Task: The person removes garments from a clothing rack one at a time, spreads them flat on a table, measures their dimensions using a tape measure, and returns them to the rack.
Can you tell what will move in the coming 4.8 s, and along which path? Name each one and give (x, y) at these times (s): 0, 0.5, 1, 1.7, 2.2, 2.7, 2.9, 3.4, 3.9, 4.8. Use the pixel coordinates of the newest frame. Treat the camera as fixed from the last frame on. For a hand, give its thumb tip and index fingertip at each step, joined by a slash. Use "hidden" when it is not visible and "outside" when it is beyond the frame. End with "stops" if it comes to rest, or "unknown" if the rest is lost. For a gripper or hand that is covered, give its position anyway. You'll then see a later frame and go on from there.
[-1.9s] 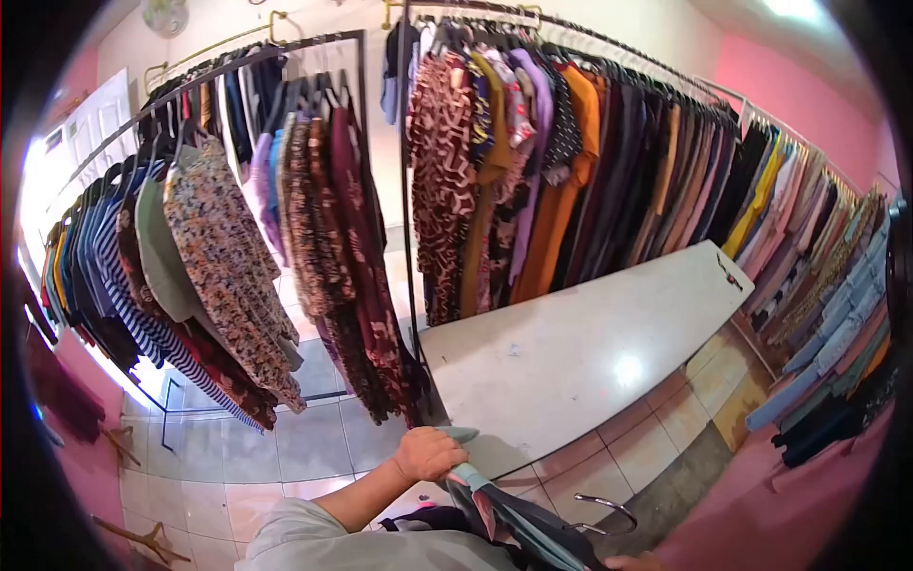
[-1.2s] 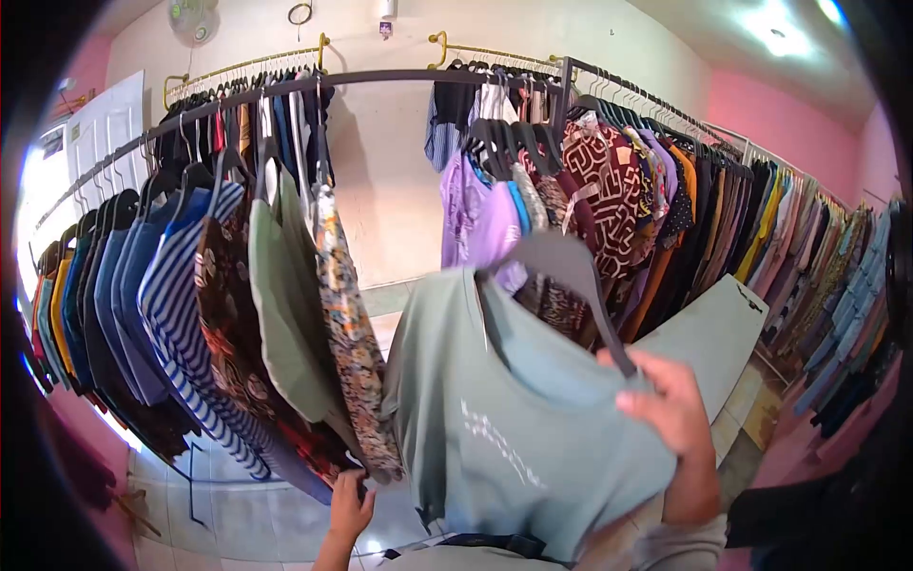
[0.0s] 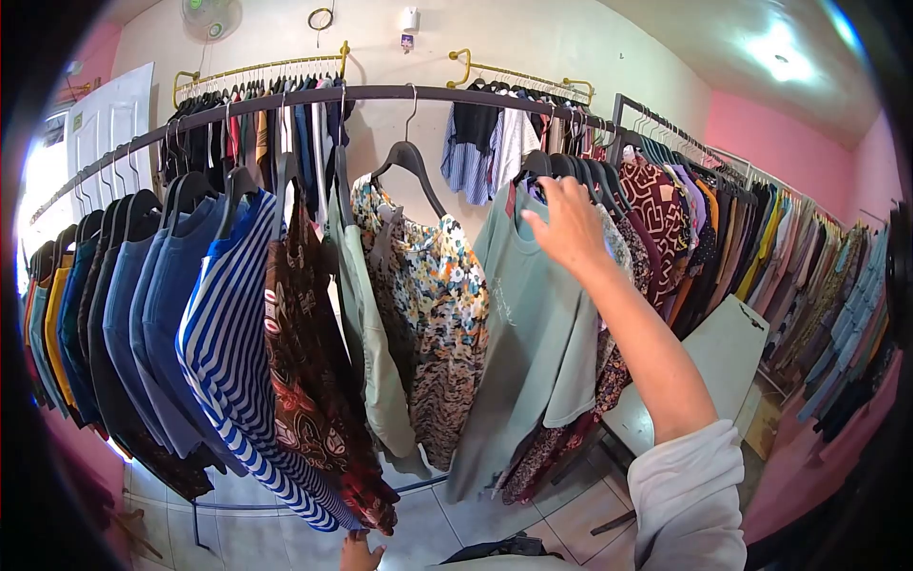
floral blouse on hanger: (432, 314) (447, 343) (476, 353) (515, 364) (515, 364) (515, 364) (515, 364) (515, 364) hidden hidden
light green V-neck shirt on hanger: (371, 335) (371, 335) (371, 335) (388, 316) (508, 394) (683, 523) (740, 506) (782, 468) (772, 420) (778, 385)
left hand: (385, 549)/(367, 531) (385, 564)/(370, 546) (381, 565)/(366, 546) (374, 566)/(359, 549) (397, 534)/(385, 515) (555, 493)/(555, 466) (661, 493)/(661, 458) (768, 425)/(767, 427) (770, 368)/(766, 366) (800, 356)/(796, 358)
right hand: (525, 212)/(549, 183) (445, 222)/(457, 216) (524, 214)/(530, 212) (409, 220)/(418, 200) (603, 355)/(611, 326) (783, 495)/(792, 486) (832, 479)/(837, 470) (836, 433)/(841, 420) (821, 394)/(823, 391) (785, 372)/(790, 369)

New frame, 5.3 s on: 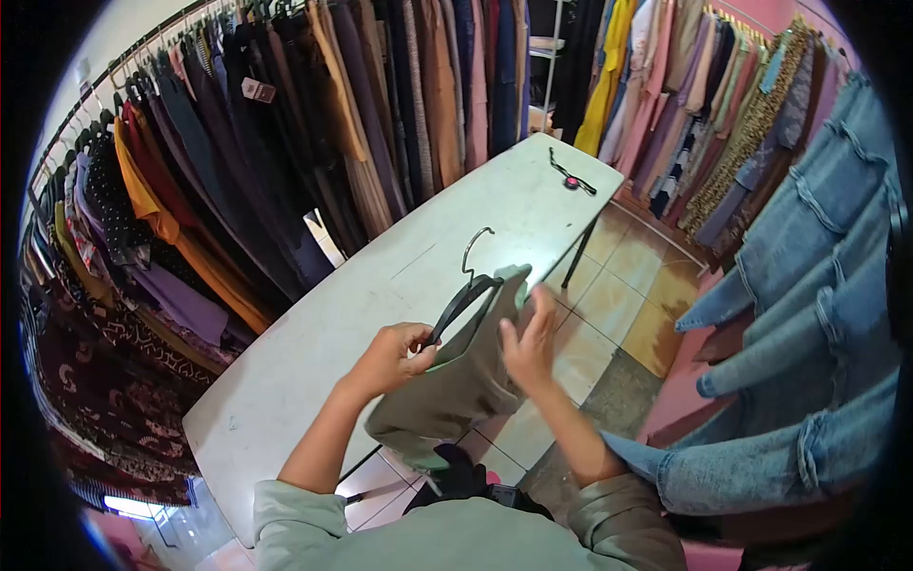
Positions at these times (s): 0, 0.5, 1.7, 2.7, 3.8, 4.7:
light green V-neck shirt on hanger: (456, 385) (457, 326) (427, 317) (436, 316) (444, 327) (442, 324)
left hand: (432, 351)/(432, 347) (375, 318)/(368, 315) (327, 334)/(306, 330) (391, 318)/(362, 313) unknown
right hand: (507, 321)/(536, 290) (500, 220)/(511, 212) (404, 221)/(413, 218) (475, 235)/(485, 210) (530, 267)/(532, 262) (562, 196)/(564, 183)

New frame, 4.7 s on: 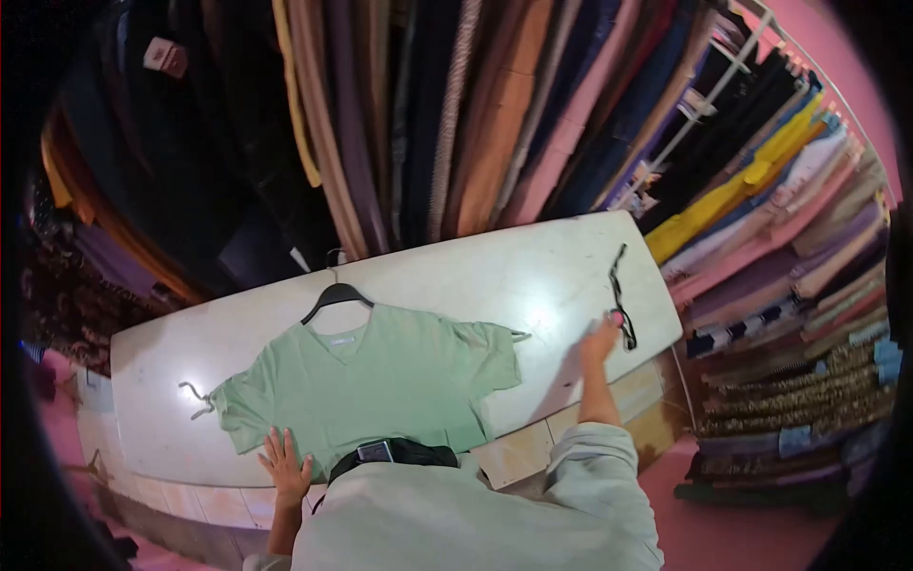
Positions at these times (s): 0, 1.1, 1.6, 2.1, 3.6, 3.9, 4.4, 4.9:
black and pink tape measure with strap: (616, 318) (725, 355) (337, 396) (366, 358) (432, 306) (363, 341) (330, 371) (284, 339)
left hand: (310, 458)/(283, 432) (252, 399)/(238, 379) (340, 407)/(345, 397) (294, 373)/(294, 373) (256, 353)/(256, 359) (311, 359)/(308, 357) (273, 373)/(263, 362) (273, 361)/(276, 361)
right hand: (594, 327)/(607, 313) (744, 346)/(729, 323) (337, 399)/(346, 386) (365, 364)/(370, 358) (434, 312)/(436, 306) (361, 348)/(371, 315) (333, 372)/(343, 359) (286, 352)/(290, 346)

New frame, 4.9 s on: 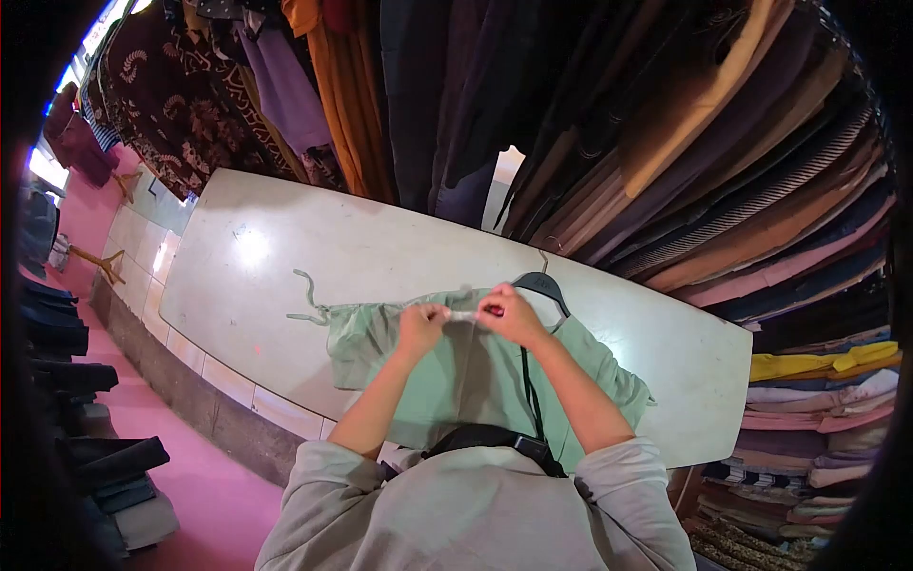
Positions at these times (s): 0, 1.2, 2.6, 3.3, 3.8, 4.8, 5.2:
light green V-neck shirt on hanger: (478, 378) (478, 378) (479, 364) (501, 368) stops
black and pink tape measure with strap: (494, 310) (514, 288) (577, 359) (618, 406) (606, 399) (601, 425) (602, 424)
left hand: (447, 315)/(448, 315) (418, 288)/(417, 290) (449, 324)/(430, 278) (522, 329)/(524, 294) (587, 400)/(590, 387) (578, 312)/(573, 309) (578, 312)/(574, 309)
right hand: (478, 319)/(482, 314) (499, 292)/(508, 280) (556, 350)/(573, 319) (611, 389)/(621, 366) (606, 398)/(606, 389) (599, 417)/(598, 419) (599, 416)/(598, 418)

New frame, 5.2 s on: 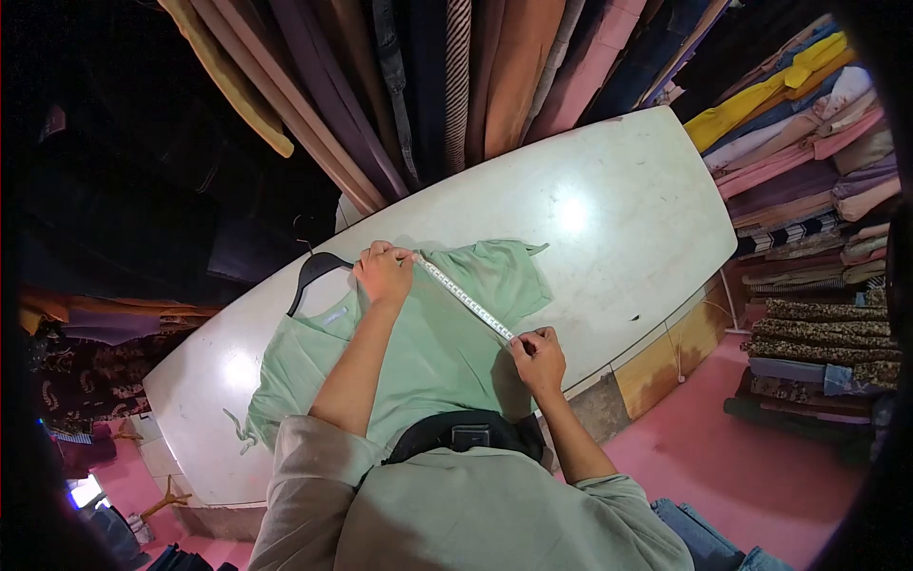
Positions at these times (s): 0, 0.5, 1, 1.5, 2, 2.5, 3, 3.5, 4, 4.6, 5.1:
light green V-neck shirt on hanger: (407, 354) (407, 354) (407, 354) (407, 354) (407, 354) (407, 354) (389, 353) (381, 333) (379, 349) (385, 355) (394, 365)
black and pink tape measure with strap: (526, 347) (502, 291) (533, 231) (534, 231) (552, 241) (527, 380) (452, 312) (436, 247) (697, 377) (548, 411) (593, 409)
left hand: (413, 258)/(408, 258) (478, 304)/(473, 298) (416, 263)/(411, 264) (417, 264)/(411, 266) (422, 263)/(407, 249) (333, 424)/(299, 412) (317, 355)/(276, 333) (296, 315)/(262, 291) (327, 493)/(315, 489) (332, 476)/(327, 479) (319, 481)/(322, 478)
right hand: (515, 342)/(520, 341) (483, 299)/(492, 286) (524, 237)/(526, 232) (525, 237)/(526, 234) (530, 247)/(541, 229) (514, 386)/(514, 353) (433, 314)/(428, 256) (416, 253)/(413, 201) (695, 345)/(688, 348) (538, 410)/(548, 406) (577, 396)/(574, 398)

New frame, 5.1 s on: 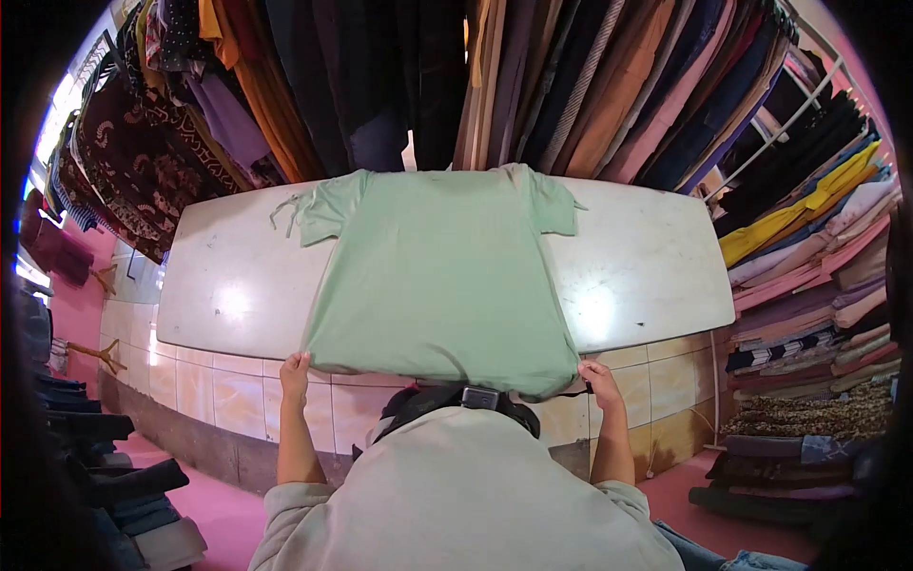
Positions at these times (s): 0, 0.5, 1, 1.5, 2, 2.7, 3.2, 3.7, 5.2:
light green V-neck shirt on hanger: (442, 278) (436, 270) (440, 264) stops
black and pink tape measure with strap: (589, 385) (586, 393) (572, 353) (542, 335) (549, 338) (468, 295) (476, 280) (509, 273) (557, 252)
left hand: (307, 353)/(308, 355) (315, 368)/(308, 361) (327, 330)/(317, 333) (359, 320)/(341, 284) (357, 314)/(332, 284) (459, 300)/(459, 296) (404, 272)/(393, 263) (333, 256)/(316, 254) (329, 258)/(315, 252)
right hand: (579, 367)/(575, 371) (578, 375)/(575, 378) (563, 347)/(569, 346) (539, 332)/(548, 308) (539, 335)/(545, 298) (450, 312)/(467, 283) (459, 294)/(471, 285) (492, 277)/(503, 277) (543, 263)/(554, 259)

